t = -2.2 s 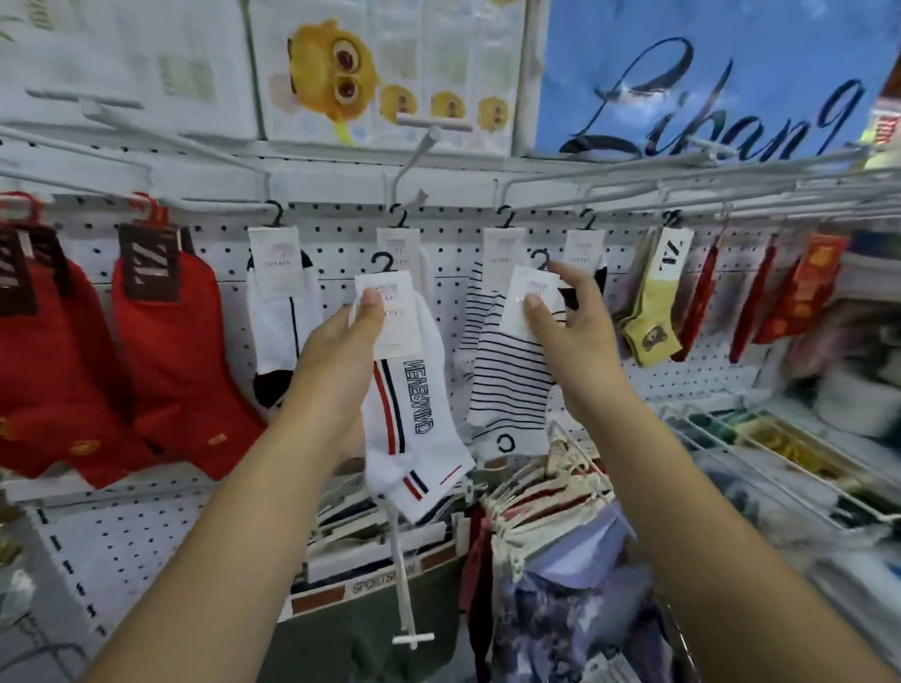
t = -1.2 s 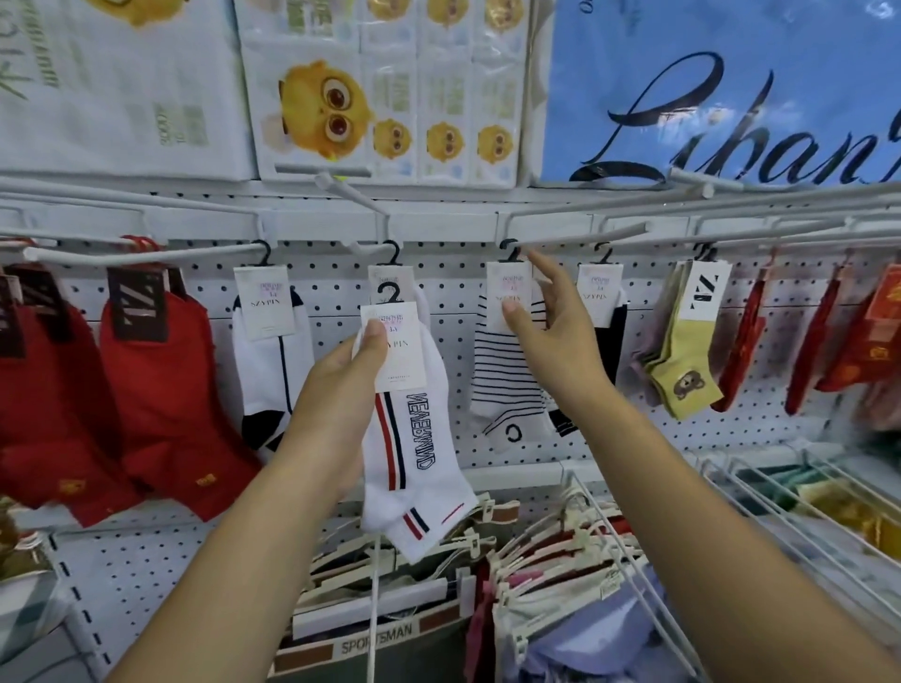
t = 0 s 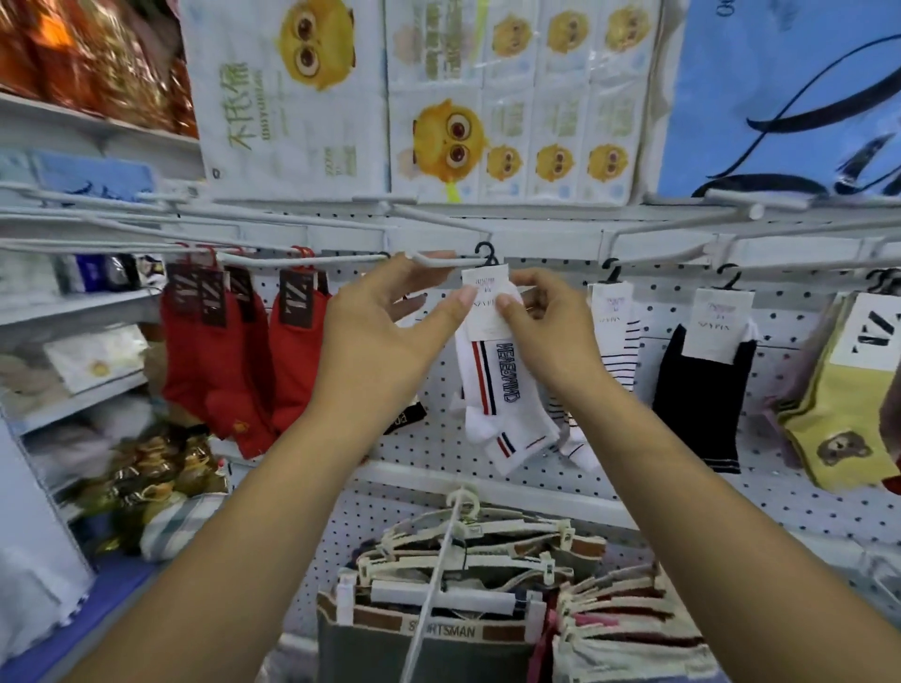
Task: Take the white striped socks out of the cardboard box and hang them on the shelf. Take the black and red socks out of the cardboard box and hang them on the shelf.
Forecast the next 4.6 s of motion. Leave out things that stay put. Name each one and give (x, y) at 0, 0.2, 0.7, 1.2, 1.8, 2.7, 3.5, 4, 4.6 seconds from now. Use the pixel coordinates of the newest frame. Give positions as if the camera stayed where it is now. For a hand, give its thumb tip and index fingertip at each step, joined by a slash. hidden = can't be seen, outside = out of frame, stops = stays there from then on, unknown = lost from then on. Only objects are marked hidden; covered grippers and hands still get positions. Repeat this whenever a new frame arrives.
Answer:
left hand: (469, 292)/(461, 263) (471, 290)/(460, 261) (467, 296)/(462, 258) (284, 485)/(282, 442) outside outside outside outside outside
right hand: (504, 293)/(506, 278) (501, 303)/(504, 287) (506, 311)/(512, 298) (416, 455)/(431, 420) outside outside outside outside outside

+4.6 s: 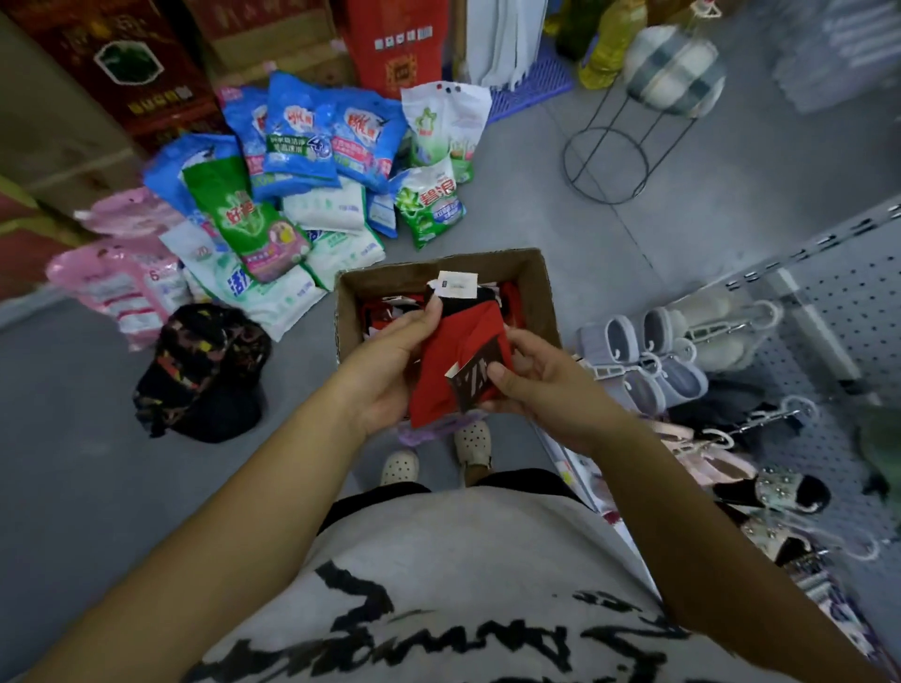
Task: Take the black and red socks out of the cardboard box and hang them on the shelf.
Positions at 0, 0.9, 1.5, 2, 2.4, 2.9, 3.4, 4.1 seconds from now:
red socks with brown label: (458, 359) (491, 322) (515, 290) (516, 349) (684, 426) outside outside outside
black socks with white heel: (465, 299) (389, 283) (459, 331) (438, 329) (576, 334) outside outside outside
left hand: (445, 304)/(459, 316) (372, 268)/(374, 272) (473, 293)/(463, 291) (477, 324)/(472, 297) (615, 308)/(621, 289) outside outside outside
right hand: (490, 369)/(481, 337) (524, 324)/(522, 318) (518, 297)/(516, 296) (517, 339)/(510, 312) (797, 395)/(778, 399) outside outside unknown

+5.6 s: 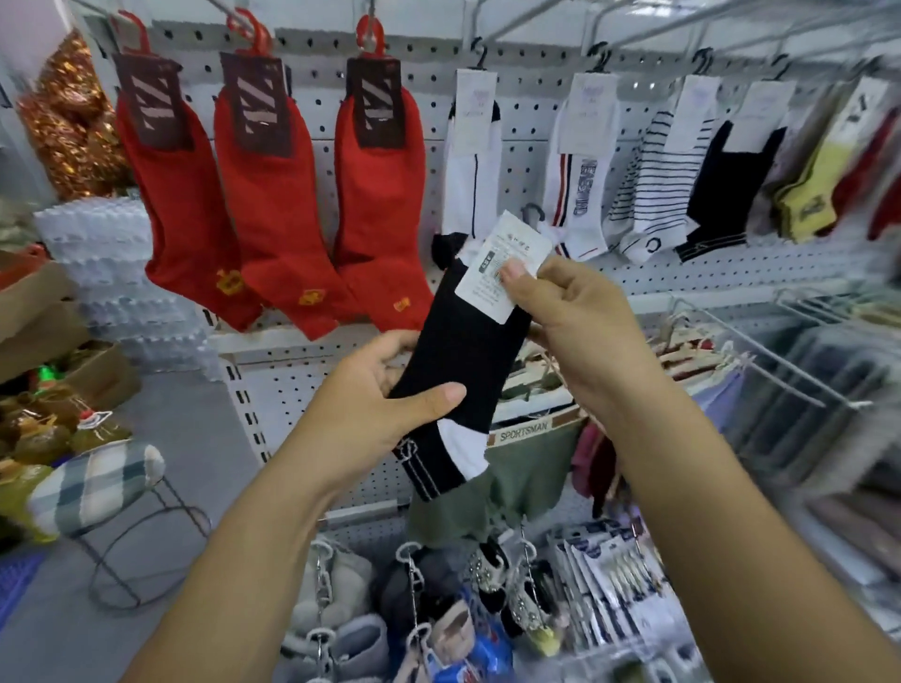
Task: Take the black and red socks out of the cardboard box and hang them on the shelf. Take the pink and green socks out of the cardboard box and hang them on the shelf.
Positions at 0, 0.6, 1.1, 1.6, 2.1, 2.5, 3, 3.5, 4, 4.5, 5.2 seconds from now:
black socks with white heel: (465, 359) (639, 378) (747, 333) (810, 221) (742, 187) (719, 186) (748, 178) (734, 181) stops
left hand: (461, 396)/(451, 344) (651, 296)/(645, 293) (801, 226)/(790, 218) outside (885, 60)/outside (866, 75)/outside (875, 90)/outside (786, 301)/(759, 237) outside outside outside
right hand: (507, 266)/(496, 274) (695, 255)/(656, 311) (830, 226)/(772, 259) outside/(892, 113) (823, 81)/(801, 96) (797, 90)/(782, 106) (843, 115)/(832, 107) (853, 305)/(840, 250) outside outside outside

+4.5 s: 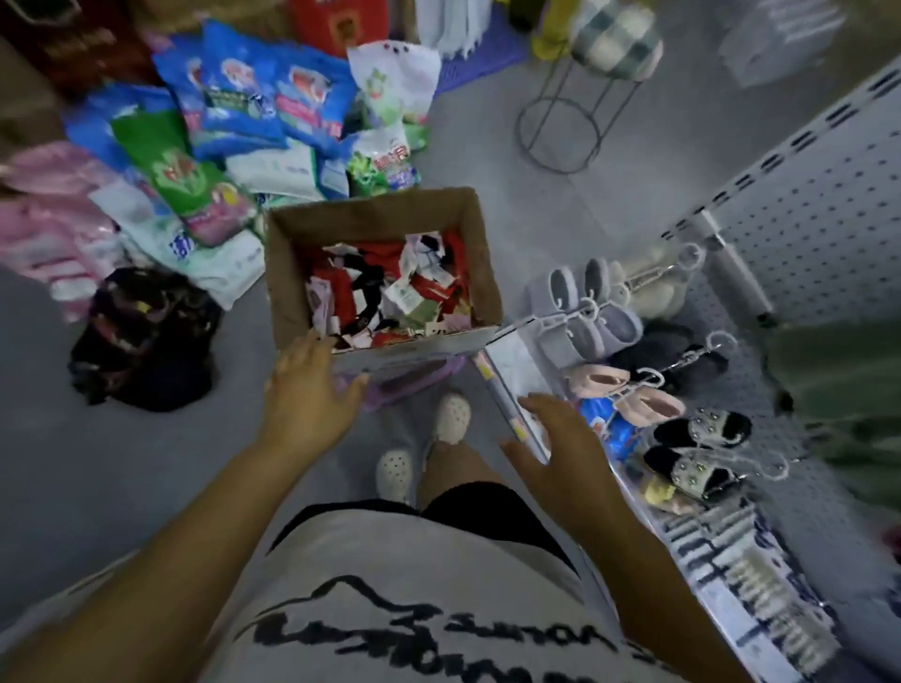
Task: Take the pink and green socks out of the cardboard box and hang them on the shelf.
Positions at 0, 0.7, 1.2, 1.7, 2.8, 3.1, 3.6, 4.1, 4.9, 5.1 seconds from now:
green bear socks: (418, 310) (411, 293) (408, 326) (406, 314) (420, 254) (405, 265) (548, 391) outside hidden hidden
pink bear socks: hidden (404, 258) (404, 258) (404, 258) (405, 274) (412, 247) (527, 278) (776, 417) outside outside
left hand: (365, 377)/(334, 348) (335, 312)/(262, 322) (332, 328)/(265, 334) (333, 324)/(266, 329) (365, 212)/(401, 247) (384, 208)/(407, 227) (512, 261)/(542, 271) outside unknown
right hand: (504, 445)/(520, 407) (419, 294)/(427, 302) (394, 314)/(407, 305) (389, 307)/(397, 308) (416, 243)/(413, 236) (406, 257)/(403, 239) (592, 382)/(615, 362) outside unknown

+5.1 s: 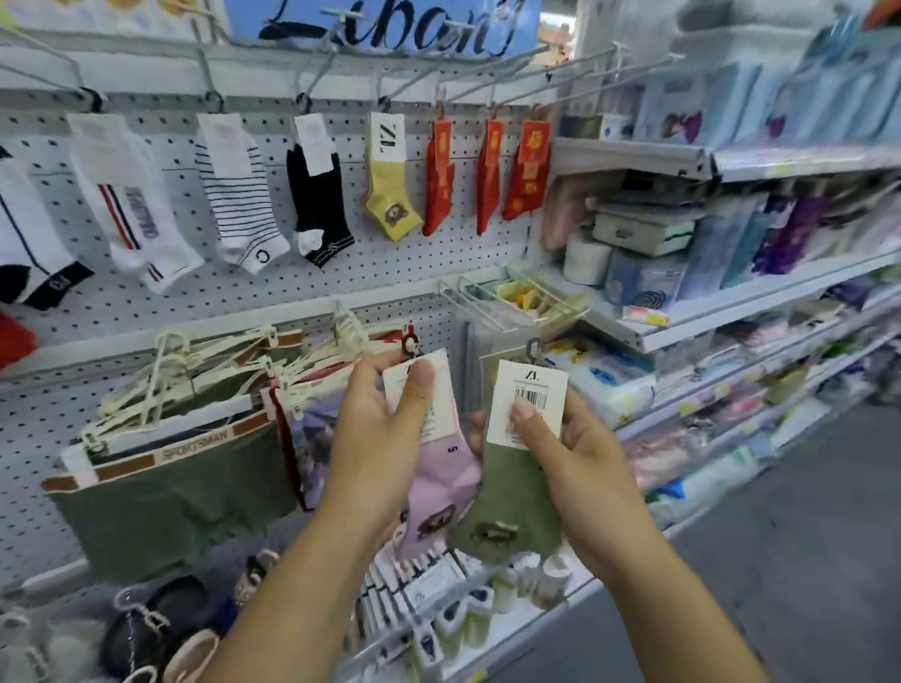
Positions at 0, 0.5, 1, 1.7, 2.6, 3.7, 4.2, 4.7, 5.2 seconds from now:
green bear socks: (515, 472) (519, 377) (546, 357) (490, 257) (398, 190) (426, 189) stops
pink bear socks: (434, 458) (503, 346) (525, 319) (420, 272) (380, 251) (422, 174) (392, 187) (413, 178) (437, 166)
left hand: (430, 356)/(419, 345) (506, 294)/(493, 298) (534, 276)/(537, 269) (399, 191)/(423, 204) (342, 163)/(351, 183) (365, 82)/(344, 64) (356, 109)/(346, 89) (359, 117)/(331, 71) (365, 319)/(333, 300)
right hand: (518, 402)/(508, 386) (535, 308)/(512, 297) (545, 280)/(532, 269) (498, 194)/(489, 198) (390, 130)/(394, 135) (424, 120)/(425, 121) (394, 136)/(399, 139) (417, 145)/(423, 137) (409, 295)/(392, 264)

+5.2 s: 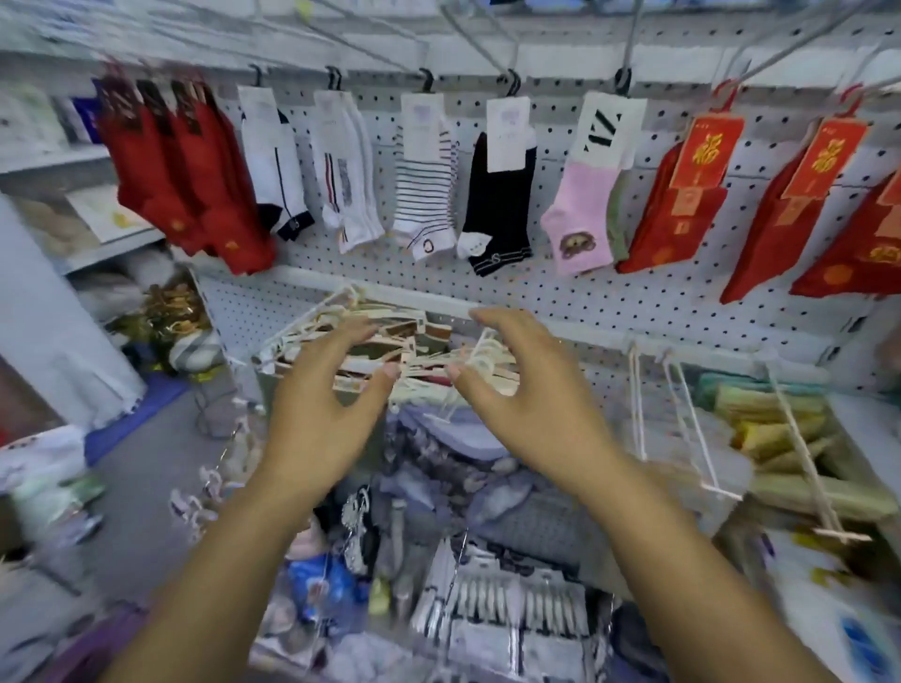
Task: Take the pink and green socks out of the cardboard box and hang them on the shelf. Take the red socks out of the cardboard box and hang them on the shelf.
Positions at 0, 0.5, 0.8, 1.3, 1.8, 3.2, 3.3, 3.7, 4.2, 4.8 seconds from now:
left hand: (394, 364)/(382, 327) (104, 605)/(97, 563) outside outside outside outside outside outside outside outside
right hand: (452, 362)/(467, 311) (167, 591)/(180, 545) outside/(35, 587) outside outside outside outside outside outside outside

